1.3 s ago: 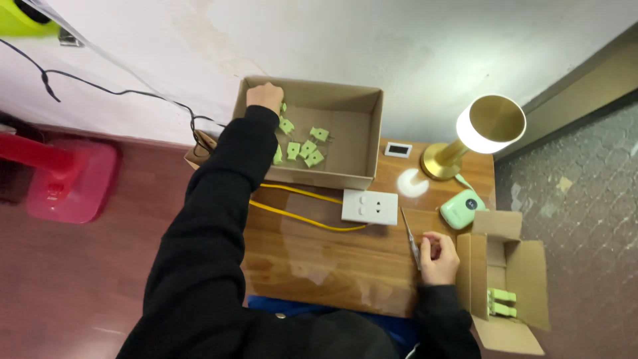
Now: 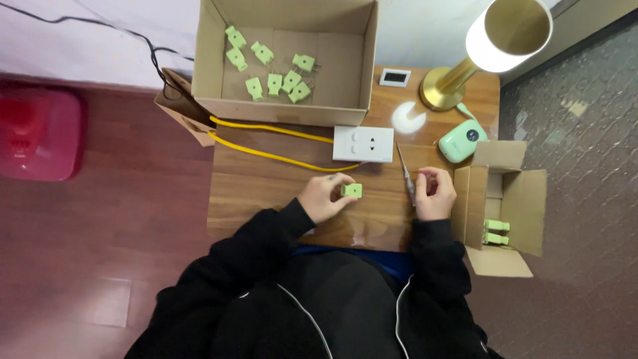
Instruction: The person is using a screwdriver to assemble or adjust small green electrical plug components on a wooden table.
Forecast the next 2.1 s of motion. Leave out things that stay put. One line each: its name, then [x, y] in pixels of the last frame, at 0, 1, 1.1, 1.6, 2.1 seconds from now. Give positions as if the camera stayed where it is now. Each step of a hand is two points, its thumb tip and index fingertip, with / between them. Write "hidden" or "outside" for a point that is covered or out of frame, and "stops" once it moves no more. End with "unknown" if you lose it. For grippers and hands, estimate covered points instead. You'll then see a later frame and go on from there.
clear-handled screwdriver: [407, 177] [422, 164] [416, 169] [376, 176] [371, 177]
right hand: [421, 174]/[421, 171] [422, 171]/[434, 174] [417, 171]/[430, 171] [371, 175]/[381, 172] [364, 173]/[374, 170]

